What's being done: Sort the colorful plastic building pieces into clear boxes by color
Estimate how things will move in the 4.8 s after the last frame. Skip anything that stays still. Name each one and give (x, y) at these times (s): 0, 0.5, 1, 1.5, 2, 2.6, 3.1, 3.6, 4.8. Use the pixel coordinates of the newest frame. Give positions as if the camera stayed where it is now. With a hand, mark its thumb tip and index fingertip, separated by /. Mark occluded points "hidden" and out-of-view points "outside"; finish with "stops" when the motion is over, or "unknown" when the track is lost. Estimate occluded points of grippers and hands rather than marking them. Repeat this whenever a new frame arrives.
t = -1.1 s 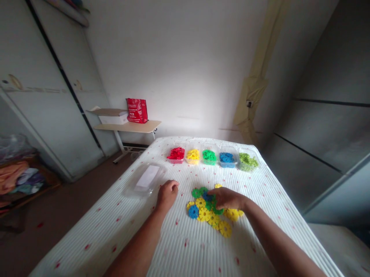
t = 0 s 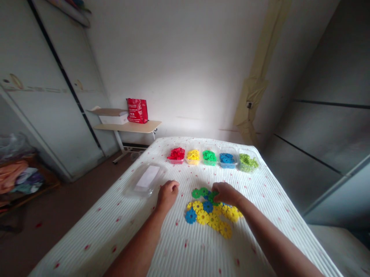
green gear-shaped piece: (213, 197) (212, 158) hidden hidden hidden hidden hidden hidden hidden
green gear-shaped piece: (195, 194) (195, 194) (195, 194) (195, 194) (197, 193) (200, 188) (198, 187) (203, 191) (198, 187)
green gear-shaped piece: (203, 192) (203, 192) (203, 192) (203, 192) (203, 192) (203, 192) (203, 192) (206, 190) (201, 184)
left hand: (174, 188)/(179, 186) (174, 187)/(179, 186) (174, 188)/(179, 187) (192, 197)/(196, 199) (193, 195)/(194, 192) (198, 192)/(203, 186) (195, 190)/(205, 184) (197, 192)/(209, 187) (181, 191)/(187, 188)
right hand: (217, 200)/(213, 195) (213, 159)/(216, 157) (236, 181)/(235, 183) (242, 187)/(240, 188) (242, 188)/(239, 188) (241, 187)/(239, 189) (242, 187)/(239, 188) (241, 187)/(239, 189) (232, 198)/(230, 198)

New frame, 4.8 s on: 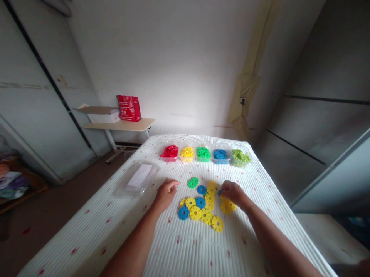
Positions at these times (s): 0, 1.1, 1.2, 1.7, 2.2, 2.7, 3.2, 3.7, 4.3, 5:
blue gear-shaped piece: (220, 193) (200, 188) (200, 187) (204, 206) (204, 207) (205, 206) (218, 179) hidden hidden hidden
blue gear-shaped piece: (201, 189) (200, 190) (200, 189) (204, 208) (204, 208) (205, 207) (218, 179) hidden hidden hidden
blue gear-shaped piece: (200, 202) (200, 202) (200, 202) (200, 202) (201, 202) (203, 204) (218, 178) hidden hidden hidden
small bunch of yellow gear pieces: hidden hidden hidden hidden hidden hidden hidden hidden (212, 189) (219, 175)
left hand: (173, 188)/(180, 185) (173, 188)/(179, 185) (173, 188)/(179, 185) (173, 187)/(179, 185) (173, 188)/(178, 185) (173, 188)/(179, 185) (174, 188)/(179, 186) (174, 188)/(179, 186) (185, 228)/(195, 216) unknown
right hand: (224, 193)/(222, 193) (203, 189)/(199, 186) (203, 188)/(198, 184) (207, 206)/(198, 201) (206, 207)/(201, 200) (207, 208)/(204, 201) (218, 174)/(217, 173) unknown

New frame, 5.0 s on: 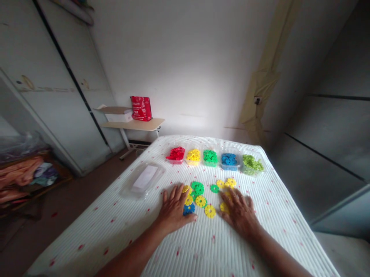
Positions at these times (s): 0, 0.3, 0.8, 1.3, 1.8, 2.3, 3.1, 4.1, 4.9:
green gear-shaped piece: (214, 189) (214, 189) (214, 189) (214, 189) (199, 189) (205, 190) (194, 188) hidden hidden
right hand: (221, 211)/(220, 193) (222, 216)/(219, 198) (223, 198)/(216, 188) (215, 193)/(214, 189) (199, 193)/(200, 187) (206, 195)/(208, 189) (194, 190)/(194, 185) (236, 180)/(234, 181) (245, 189)/(243, 190)

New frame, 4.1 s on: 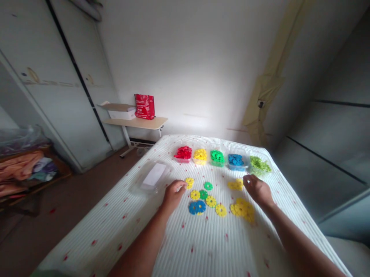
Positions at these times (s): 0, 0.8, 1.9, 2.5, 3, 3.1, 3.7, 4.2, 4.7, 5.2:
green gear-shaped piece: (203, 195) (203, 194) (207, 184) (209, 186) hidden hidden hidden hidden hidden hidden
yellow gear-shaped piece: (211, 201) (211, 201) (211, 201) (211, 201) (211, 201) (211, 201) (214, 197) (214, 187) stops
left hand: (185, 186)/(187, 185) (200, 199)/(206, 191) (206, 188)/(209, 182) (207, 189)/(208, 184) (217, 165)/(217, 163) (213, 182)/(215, 185) (211, 200)/(215, 196) (209, 188)/(212, 186) (182, 189)/(186, 187) (182, 190)/(187, 186)
right hand: (246, 180)/(243, 180) (254, 189)/(251, 189) stops

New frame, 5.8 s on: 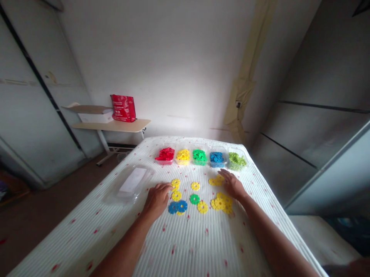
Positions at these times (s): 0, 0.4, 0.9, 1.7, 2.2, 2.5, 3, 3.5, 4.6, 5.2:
blue gear-shaped piece: (173, 208) (173, 208) (173, 208) (173, 208) (173, 208) (173, 208) (173, 208) (173, 208) (174, 208) (180, 204)
green gear-shaped piece: (194, 199) (194, 199) (194, 199) (194, 199) (194, 199) (194, 199) (194, 201) (198, 155) hidden hidden
small bunch of yellow gear pieces: (217, 181) (217, 182) (218, 181) (213, 181) (193, 166) (182, 155) hidden hidden hidden hidden
left hand: (165, 194)/(175, 189) (165, 195)/(172, 194) (164, 194)/(171, 195) (164, 194)/(171, 194) (164, 194)/(171, 194) (164, 194)/(171, 194) (164, 194)/(171, 194) (165, 194)/(171, 194) (170, 219)/(177, 203) (177, 209)/(182, 201)
right hand: (227, 184)/(219, 173) (224, 183)/(219, 178) (224, 185)/(221, 179) (214, 184)/(214, 179) (193, 171)/(194, 164) (188, 159)/(189, 153) (195, 207)/(195, 201) (199, 157)/(201, 150) (236, 186)/(234, 188) (236, 185)/(234, 187)

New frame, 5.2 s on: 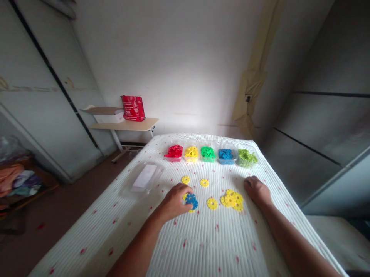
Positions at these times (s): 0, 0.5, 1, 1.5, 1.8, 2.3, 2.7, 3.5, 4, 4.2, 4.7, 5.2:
blue gear-shaped piece: (190, 199) (193, 204) (194, 205) (219, 157) hidden hidden hidden hidden hidden hidden hidden hidden
blue gear-shaped piece: (193, 204) (195, 205) (195, 206) (220, 157) hidden hidden hidden hidden hidden hidden hidden hidden
yellow gear-shaped piece: (204, 182) (204, 182) (204, 182) (204, 182) (204, 182) (204, 182) (204, 182) (204, 182) (204, 182) (204, 182) (204, 182) (215, 187)
yellow gear-shaped piece: (186, 180) (186, 180) (186, 180) (186, 180) (186, 180) (186, 180) (201, 185) (201, 186) (201, 186) (201, 186) (203, 186) hidden
yellow gear-shaped piece: hidden hidden hidden hidden hidden (232, 195) (221, 186) (218, 185) (217, 175) (199, 151) hidden hidden
left hand: (186, 204)/(191, 197) (191, 207)/(198, 203) (191, 208)/(199, 205) (219, 161)/(222, 156) (217, 158)/(220, 155) (182, 190)/(185, 181) (193, 193)/(200, 186) (187, 192)/(193, 185) (183, 190)/(188, 185) (183, 190)/(187, 185) (205, 196)/(210, 181) (210, 188)/(214, 187)
right hand: (246, 182)/(244, 184) (246, 182)/(245, 184) (247, 181)/(245, 184) (246, 181)/(245, 184) (247, 181)/(245, 184) (244, 201)/(241, 200) (234, 187)/(230, 187) (218, 186)/(217, 182) (216, 176)/(215, 177) (199, 154)/(199, 151) (230, 171)/(228, 174) (234, 177)/(231, 179)

